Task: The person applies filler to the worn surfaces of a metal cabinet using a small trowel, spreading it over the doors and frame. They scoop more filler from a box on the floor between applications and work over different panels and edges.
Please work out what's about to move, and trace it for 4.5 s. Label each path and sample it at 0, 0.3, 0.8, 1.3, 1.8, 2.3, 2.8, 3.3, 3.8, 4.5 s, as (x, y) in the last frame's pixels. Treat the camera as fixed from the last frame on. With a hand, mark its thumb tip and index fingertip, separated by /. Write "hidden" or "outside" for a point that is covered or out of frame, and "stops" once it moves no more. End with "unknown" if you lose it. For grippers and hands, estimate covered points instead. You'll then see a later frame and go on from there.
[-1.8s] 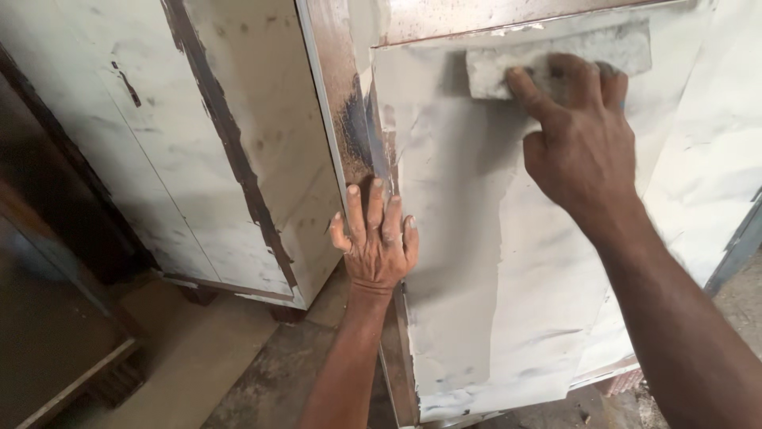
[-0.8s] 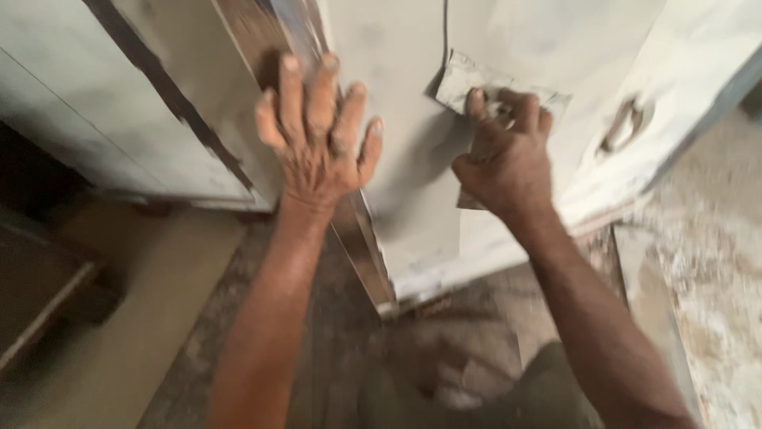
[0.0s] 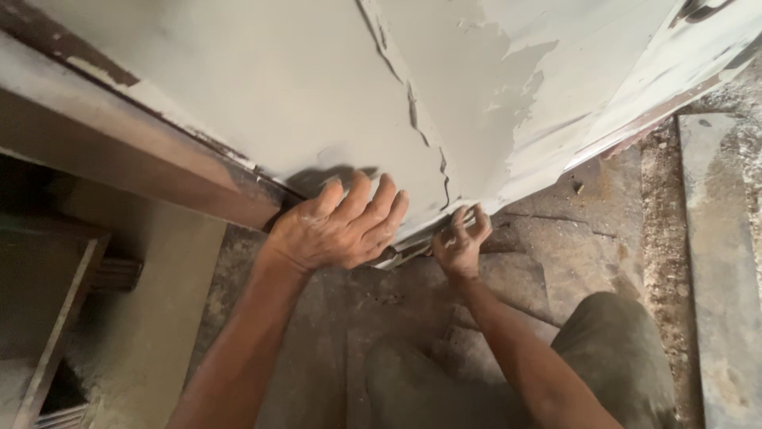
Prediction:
small flat metal trowel: (467, 214) (474, 230) outside hidden (485, 160) (488, 226) outside hidden outside (494, 197)
left hand: (395, 227)/(402, 190) (393, 235)/(383, 186) (406, 207)/(413, 165) (418, 212)/(429, 166) (392, 233)/(351, 164) (365, 228)/(325, 160) (397, 189)/(350, 129) (401, 181)/(357, 125) (365, 176)/(288, 130) (317, 230)/(213, 187)
right hand: (437, 230)/(457, 196) (456, 255)/(459, 225) outside outside (477, 191)/(450, 175) (487, 252)/(466, 233) outside unknown

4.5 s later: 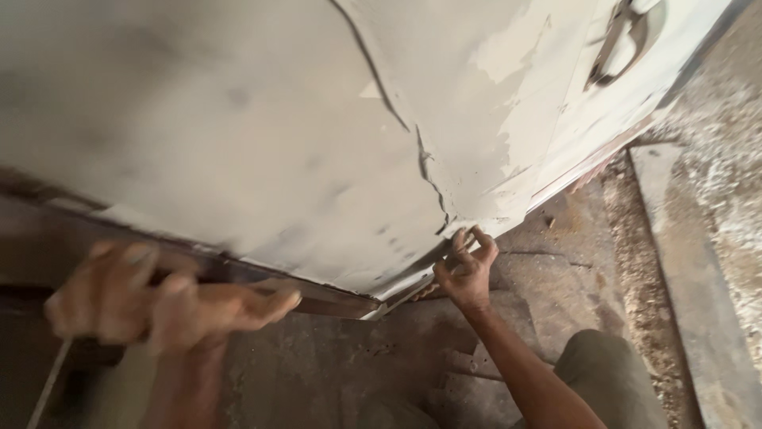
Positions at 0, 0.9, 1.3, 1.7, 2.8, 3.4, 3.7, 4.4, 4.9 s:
small flat metal trowel: (468, 240) (604, 12) hidden outside (539, 221) outside outside outside hidden
left hand: (284, 302)/(177, 281) (323, 249)/(241, 209) (328, 223)/(247, 196) (328, 234)/(244, 202) (310, 257)/(226, 217) (310, 222)/(237, 190) (307, 217)/(233, 183) (311, 210)/(237, 174) (313, 209)/(240, 172)
right hand: (443, 260)/(455, 225) (588, 103)/(573, 38) unknown

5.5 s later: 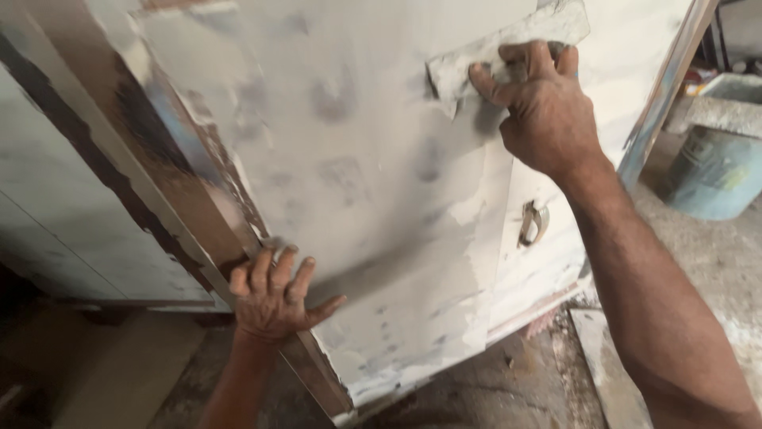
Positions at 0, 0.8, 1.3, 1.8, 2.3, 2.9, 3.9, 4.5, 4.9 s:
small flat metal trowel: (508, 54) (504, 269) (501, 285) (493, 268) (488, 337) (488, 367) (514, 291) outside (503, 171)
left hand: (340, 295)/(308, 262) (331, 301)/(293, 263) (328, 301)/(290, 262) (325, 310)/(282, 268) (285, 346)/(279, 317) (261, 378)/(288, 364) (317, 313)/(278, 265) (341, 294)/(306, 261) (338, 302)/(304, 263)
right hand: (522, 115)/(470, 83) (509, 300)/(480, 290) (515, 301)/(483, 294) (494, 284)/(470, 274) (476, 357)/(458, 346) (488, 385)/(461, 368) (526, 342)/(500, 312) (530, 29)/outside (519, 202)/(474, 181)

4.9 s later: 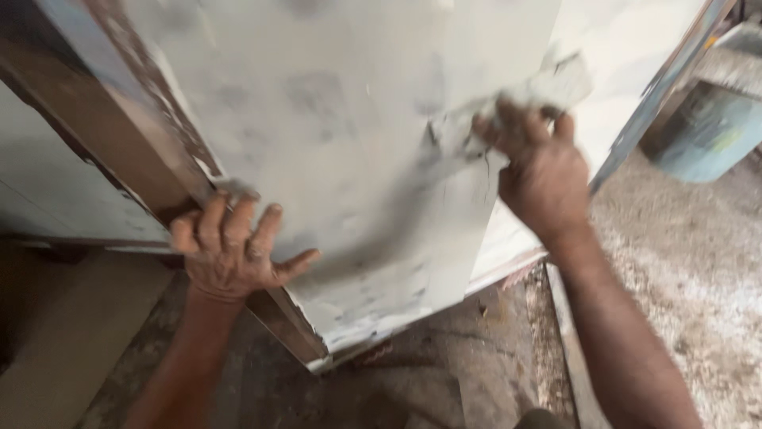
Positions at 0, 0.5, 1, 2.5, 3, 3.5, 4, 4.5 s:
small flat metal trowel: (512, 111) (465, 277) (460, 316) (463, 317) (517, 283) (440, 171) (453, 276) (450, 303)
left hand: (312, 255)/(272, 209) (266, 272)/(216, 220) (219, 321)/(203, 286) (191, 313)/(187, 277) (244, 249)/(211, 208) (258, 234)/(218, 191) (360, 323)/(334, 293) (405, 412)/(402, 374)
right hand: (525, 150)/(476, 121) (464, 291)/(443, 281) (463, 334)/(442, 323) (450, 332)/(449, 314) (506, 296)/(498, 283) (487, 194)/(452, 181) (450, 295)/(434, 286) (456, 328)/(431, 313)

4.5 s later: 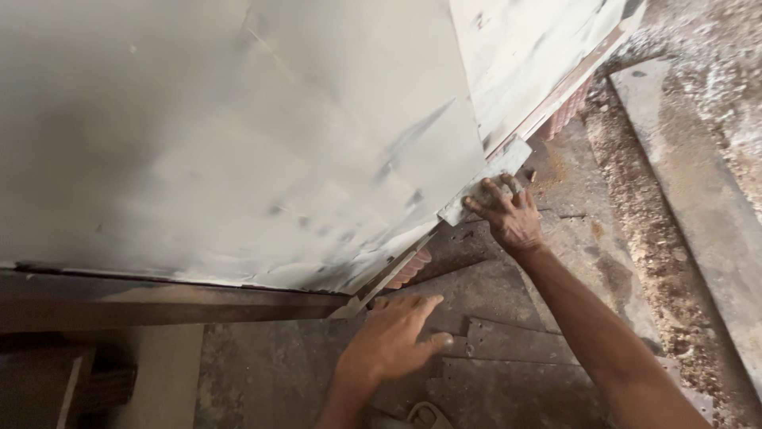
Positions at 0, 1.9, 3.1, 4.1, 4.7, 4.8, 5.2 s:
small flat metal trowel: (486, 182) (467, 172) (424, 265) (409, 247) (408, 271) (403, 269) (396, 270)
left hand: (447, 339)/(436, 294) (353, 257)/(356, 251) (248, 309)/(202, 316) (254, 294)/(211, 302) (237, 304)/(192, 313) (235, 306)/(188, 315) (263, 294)/(234, 288)
right hand: (502, 208)/(465, 203) (545, 192)/(553, 89) (424, 264)/(427, 243) (413, 244)/(421, 213) (416, 274)/(408, 256) (407, 262)/(398, 252) (409, 274)/(411, 257)

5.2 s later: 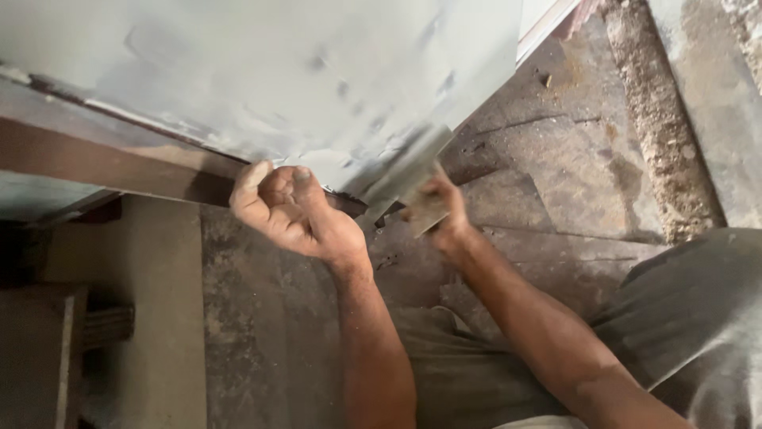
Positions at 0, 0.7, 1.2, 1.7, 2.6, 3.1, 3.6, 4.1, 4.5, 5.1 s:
small flat metal trowel: (412, 179) (452, 155) (399, 162) (433, 124) (438, 174) (434, 167) (431, 175) (419, 162) (415, 153) (440, 185)
left hand: (299, 176)/(267, 169) (273, 182)/(254, 174) (240, 169)/(239, 185) (246, 169)/(250, 193) (237, 175)/(240, 202) (232, 178)/(242, 206) (234, 179)/(237, 205) (235, 176)/(244, 202) (231, 174)/(246, 203) (237, 176)/(250, 202)
right hand: (427, 180)/(425, 166) (464, 186)/(432, 155) (437, 185)/(408, 181) (451, 141)/(421, 146) (448, 170)/(439, 168) (447, 160)/(441, 154) (443, 171)/(437, 165) (433, 155)/(426, 156) (436, 148)/(431, 133) (453, 188)/(444, 171)

